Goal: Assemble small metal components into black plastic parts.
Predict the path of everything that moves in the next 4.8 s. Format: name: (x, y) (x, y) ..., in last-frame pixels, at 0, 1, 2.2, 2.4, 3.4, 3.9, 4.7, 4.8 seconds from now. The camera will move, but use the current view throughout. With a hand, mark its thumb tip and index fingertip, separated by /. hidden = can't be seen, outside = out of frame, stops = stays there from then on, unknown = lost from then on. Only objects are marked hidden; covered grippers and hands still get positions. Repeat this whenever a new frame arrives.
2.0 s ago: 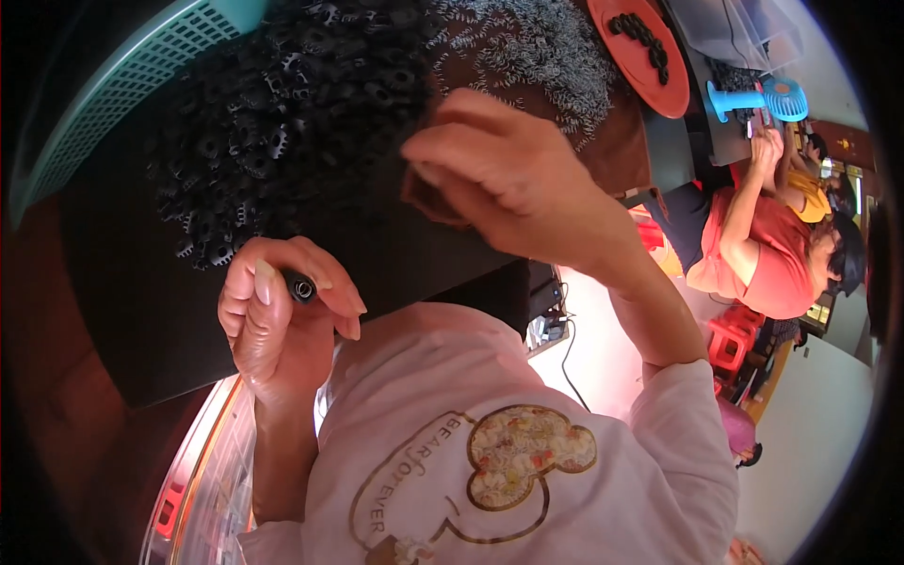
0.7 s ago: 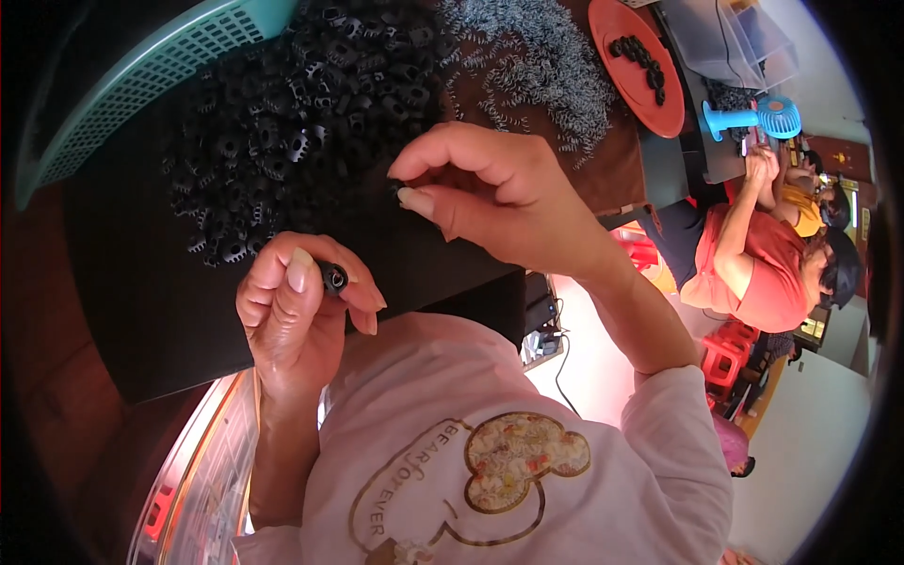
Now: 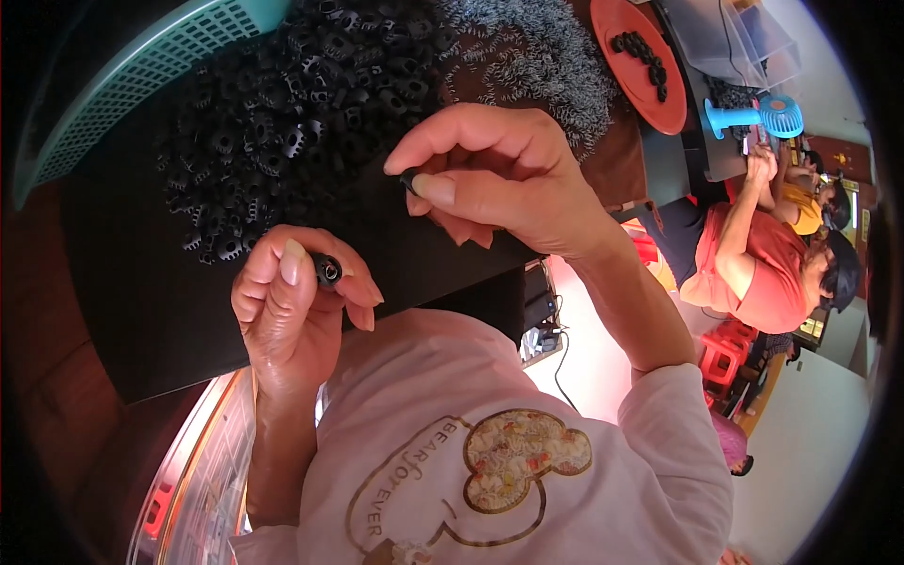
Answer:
black plastic cord-lock housing: (325, 268) (345, 254) (376, 261) (379, 249) (402, 272) (634, 81) (638, 99) (638, 99)
small black plastic plunger: (410, 179) (372, 251) hidden hidden hidden hidden hidden hidden
left hand: (283, 253)/(337, 257) (305, 238)/(350, 238) (352, 249)/(376, 257) (356, 239)/(380, 248) (378, 261)/(404, 262) (491, 478)/(518, 424) (429, 371)/(450, 361) (419, 318)/(428, 315)
right hand: (428, 193)/(414, 178) (393, 247)/(392, 250) (402, 272)/(400, 266) (409, 255)/(406, 247) (416, 288)/(438, 240) (646, 82)/(657, 72) (412, 187)/(414, 178) (398, 178)/(398, 168)

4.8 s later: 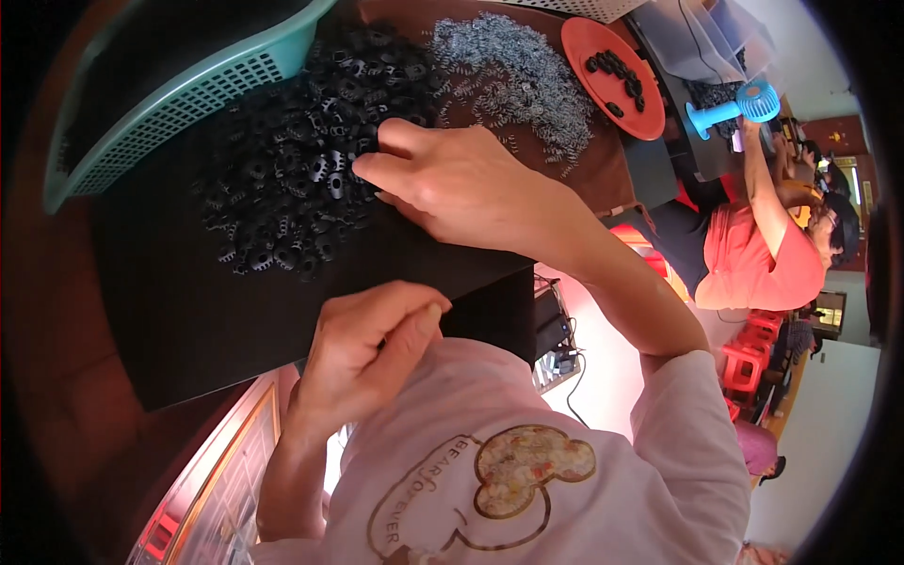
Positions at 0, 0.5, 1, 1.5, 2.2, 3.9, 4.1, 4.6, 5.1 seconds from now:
black plastic cord-lock housing: hidden (381, 174) (391, 270) (371, 282) (359, 294) (362, 277) (363, 278) (342, 284) (349, 289)
small metal spring: hidden hidden hidden hidden hidden (398, 268) (382, 271) (347, 281) (353, 285)
left hand: (430, 315)/(438, 314) (407, 284)/(418, 282) (381, 291)/(395, 266) (341, 276)/(386, 273) (328, 278)/(375, 279) (336, 272)/(369, 272) (335, 271)/(371, 270) (318, 281)/(354, 282) (320, 285)/(358, 286)
right hand: (406, 197)/(405, 188) (405, 187)/(397, 172) (414, 280)/(396, 260) (401, 292)/(392, 269) (379, 313)/(365, 275) (430, 269)/(416, 260) (408, 276)/(399, 274) (478, 203)/(477, 174) (413, 248)/(418, 235)

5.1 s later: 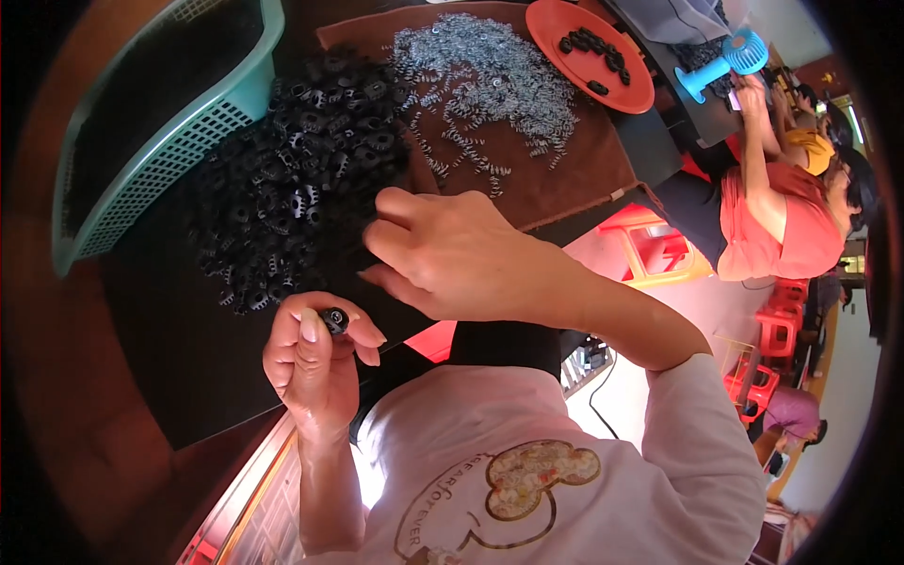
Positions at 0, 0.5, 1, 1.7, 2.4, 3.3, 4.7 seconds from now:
black plastic cord-lock housing: (333, 321) (330, 315) (338, 313) (343, 314) (359, 317) (376, 317) (386, 317)
left hand: (302, 321)/(344, 316) (302, 315)/(342, 311) (310, 309)/(344, 304) (313, 310)/(347, 301) (338, 310)/(363, 311) (365, 319)/(382, 312) (379, 323)/(397, 308)
right hand: (398, 270)/(401, 257) (406, 251)/(408, 237) (394, 316)/(397, 298) (383, 315)/(370, 302) (393, 323)/(393, 314) (402, 303)/(406, 306) (397, 313)/(400, 302)

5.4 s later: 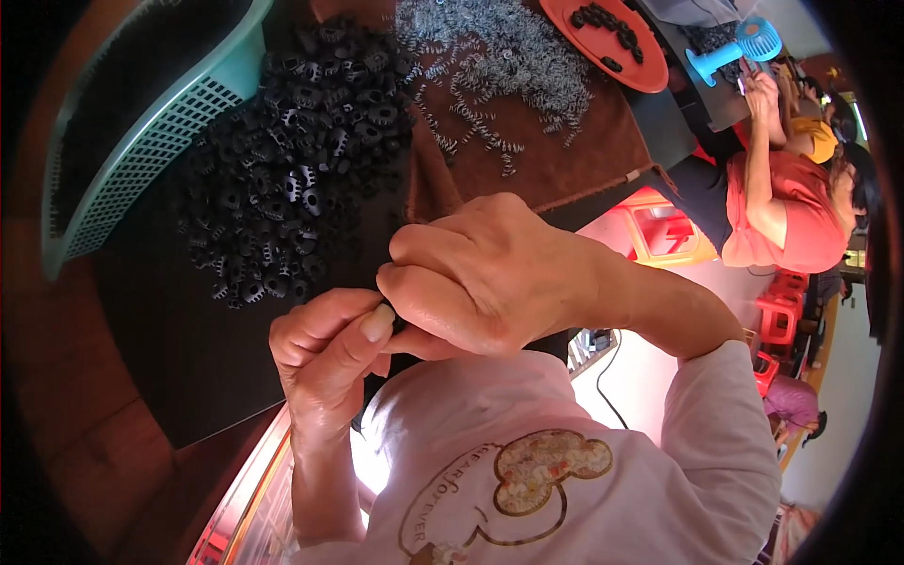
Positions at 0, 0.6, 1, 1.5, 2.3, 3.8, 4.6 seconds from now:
black plastic cord-lock housing: (391, 316) (603, 56) (590, 37) (578, 20) stops
black plastic cord-lock housing: hidden hidden hidden hidden (351, 195) (371, 314) (358, 295)
left hand: (381, 318)/(391, 307) (367, 310)/(399, 311) (370, 307)/(403, 310) (385, 307)/(409, 309) (372, 305)/(397, 311) (349, 313)/(375, 314) (330, 297)/(366, 298)
right hand: (410, 319)/(416, 285) (591, 85)/(602, 50) (592, 63)/(581, 51) (412, 184)/(376, 156) (370, 214)/(386, 189) (580, 149)/(582, 141) (503, 175)/(496, 175)

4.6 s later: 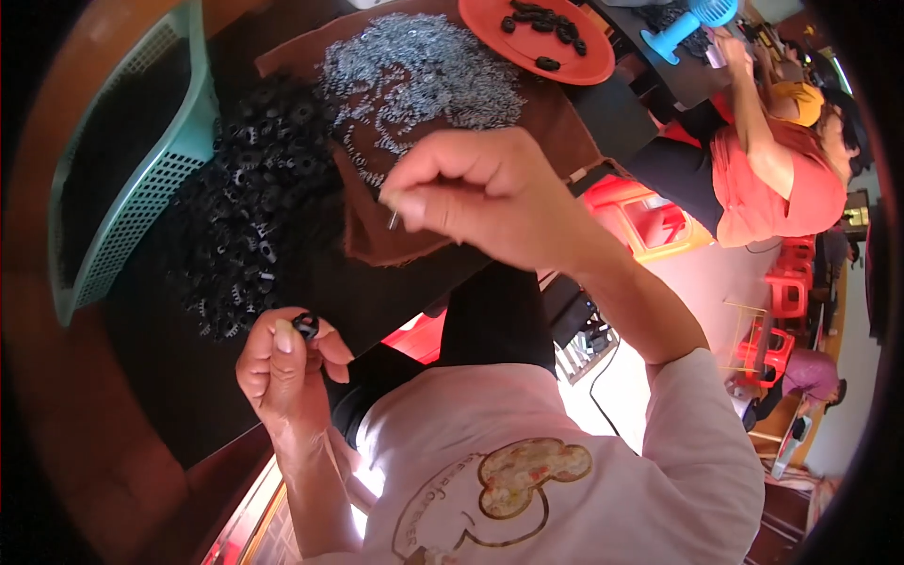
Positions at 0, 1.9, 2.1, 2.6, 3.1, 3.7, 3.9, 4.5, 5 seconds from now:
black plastic cord-lock housing: (305, 325) (320, 349) (322, 348) (319, 347) (314, 337) (322, 329) (322, 330) (334, 329) (331, 334)
small metal spring: (394, 219) (314, 348) (316, 347) (314, 348) (309, 336) hidden hidden hidden hidden
small black plastic plunger: hidden hidden hidden hidden (326, 282) (316, 319) (317, 322) hidden hidden
left hand: (279, 328)/(316, 326) (283, 350)/(319, 345) (286, 349)/(322, 346) (284, 352)/(321, 346) (278, 339)/(317, 337) (285, 330)/(325, 327) (292, 329)/(330, 330) (313, 328)/(340, 330) (318, 338)/(347, 328)
right hand: (407, 205)/(404, 205) (353, 236)/(348, 228) (349, 233)/(344, 228) (341, 241)/(335, 228) (340, 288)/(331, 278) (335, 319)/(335, 318) (332, 331)/(333, 328) (346, 325)/(349, 325) (332, 328)/(333, 316)

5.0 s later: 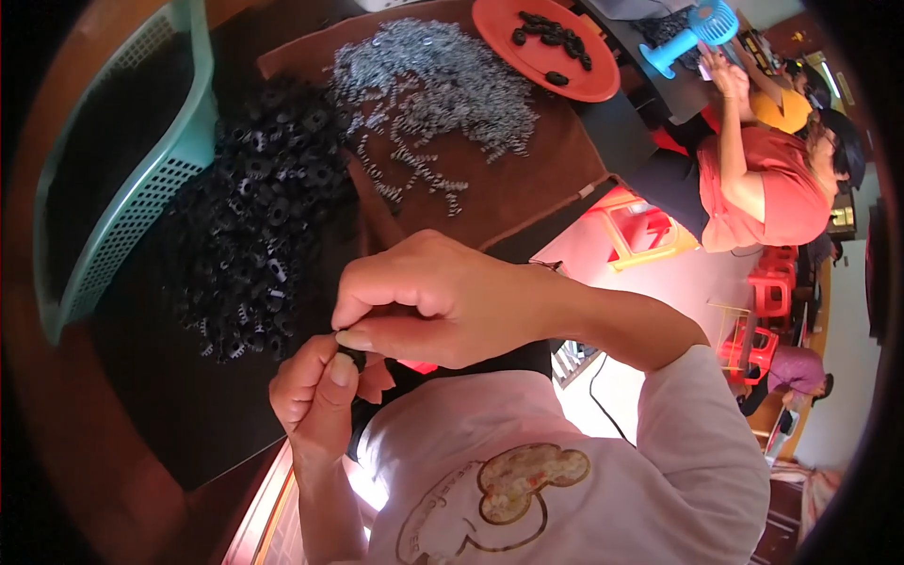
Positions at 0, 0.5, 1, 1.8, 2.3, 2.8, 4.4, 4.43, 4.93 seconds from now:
black plastic cord-lock housing: (350, 353) (366, 354) (553, 81) (534, 56) stops
black plastic cord-lock housing: hidden hidden hidden hidden hidden (318, 221) (337, 357) stops
left hand: (341, 360)/(368, 346) (347, 357)/(370, 339) (352, 357)/(382, 344) (362, 354)/(386, 347) (381, 352)/(397, 351) (376, 351)/(393, 345) (315, 356)/(342, 350) (313, 357)/(340, 351) (308, 357)/(342, 341)
right hand: (360, 350)/(359, 337) (380, 373)/(360, 331) (546, 110)/(556, 71) (389, 242)/(385, 228) (341, 231)/(337, 219) (348, 229)/(349, 220) (466, 154)/(469, 146) (469, 154)/(471, 145) (377, 339)/(376, 336)

